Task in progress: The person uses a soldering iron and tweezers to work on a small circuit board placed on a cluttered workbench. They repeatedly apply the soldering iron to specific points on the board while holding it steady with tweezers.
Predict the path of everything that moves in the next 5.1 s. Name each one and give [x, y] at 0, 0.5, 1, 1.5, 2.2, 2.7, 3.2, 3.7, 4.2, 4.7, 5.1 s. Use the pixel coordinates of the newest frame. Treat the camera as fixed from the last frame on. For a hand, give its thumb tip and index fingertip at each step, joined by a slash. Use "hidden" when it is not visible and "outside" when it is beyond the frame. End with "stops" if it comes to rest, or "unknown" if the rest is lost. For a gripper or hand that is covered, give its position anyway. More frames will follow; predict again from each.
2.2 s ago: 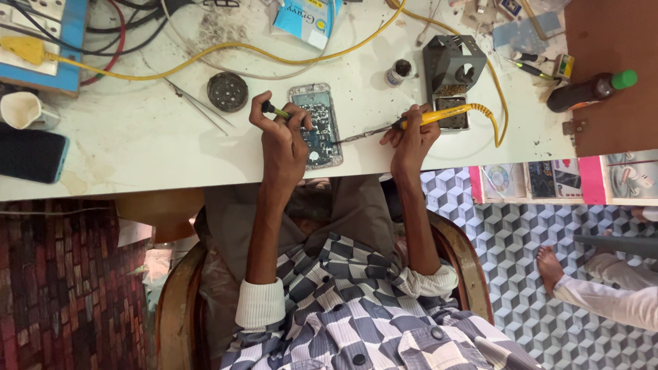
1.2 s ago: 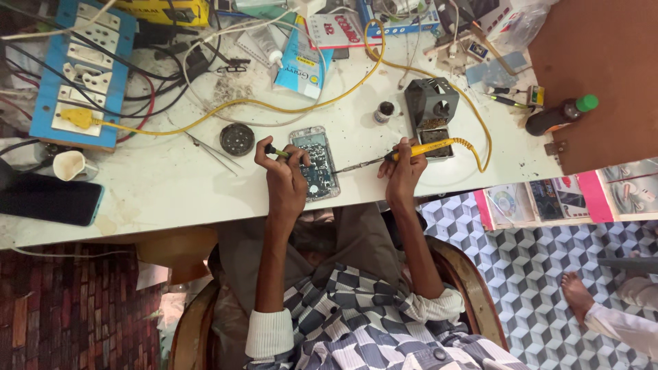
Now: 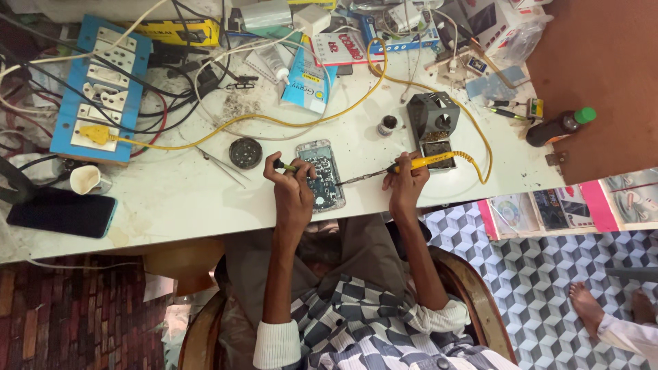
green and black screwdriver: [290, 168] [289, 167] [288, 168] [288, 167] [160, 243] [85, 203] hidden hidden hidden hidden hidden
white paper cup: [89, 180] [89, 180] [89, 180] [89, 180] [89, 180] [93, 185] [176, 220] hidden hidden hidden hidden
left hand: [303, 168]/[284, 156] [303, 167]/[284, 154] [303, 166]/[285, 154] [302, 166]/[283, 153] [164, 215]/[156, 224] [116, 177]/[92, 210] [169, 196]/[145, 214] [286, 274]/[269, 274] [302, 297]/[284, 295] [287, 294]/[270, 291] [234, 275]/[214, 277]

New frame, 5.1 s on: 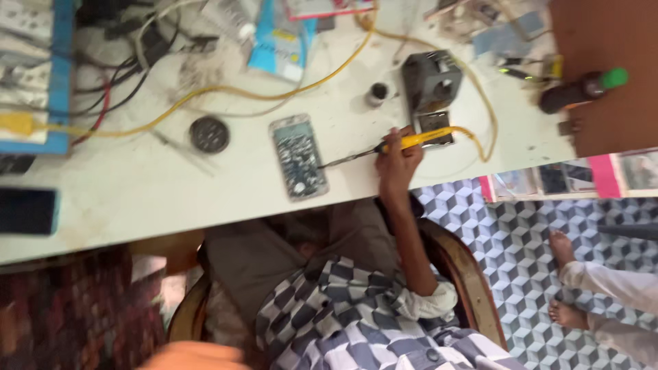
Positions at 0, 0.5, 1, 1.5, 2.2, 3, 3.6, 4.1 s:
yellow soldering iron: [392, 145] [392, 149] [393, 145] [392, 145] [391, 142] [397, 139] [392, 136] [402, 136]
green and black screwdriver: hidden [52, 245] [69, 215] [185, 193] [271, 129] [261, 134] [263, 130] [267, 134]
white paper cup: hidden [78, 217] [80, 190] [74, 187] stops
left hand: [201, 263]/[181, 264] [109, 211]/[87, 215] [111, 189]/[51, 203] [198, 194]/[207, 183] [281, 127]/[287, 115] [269, 131]/[279, 122] [276, 129]/[244, 99] [278, 132]/[268, 114]
right hand: [395, 129]/[391, 144] [397, 129]/[390, 144] [397, 131]/[389, 146] [397, 127]/[390, 143] [397, 126]/[388, 141] [405, 124]/[395, 135] [401, 121]/[392, 132] [415, 124]/[403, 131]

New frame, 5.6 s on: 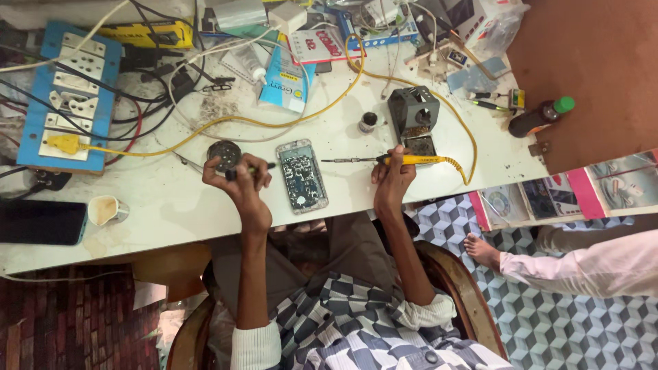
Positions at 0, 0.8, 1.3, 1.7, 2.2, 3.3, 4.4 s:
green and black screwdriver: [247, 172] [266, 159] [270, 162] [274, 165] stops
left hand: [245, 166]/[229, 157] [274, 157]/[271, 144] [276, 159]/[274, 149] [281, 161]/[278, 150] [283, 161]/[279, 153] stops
right hand: [401, 149]/[391, 157] [391, 148]/[382, 159] stops

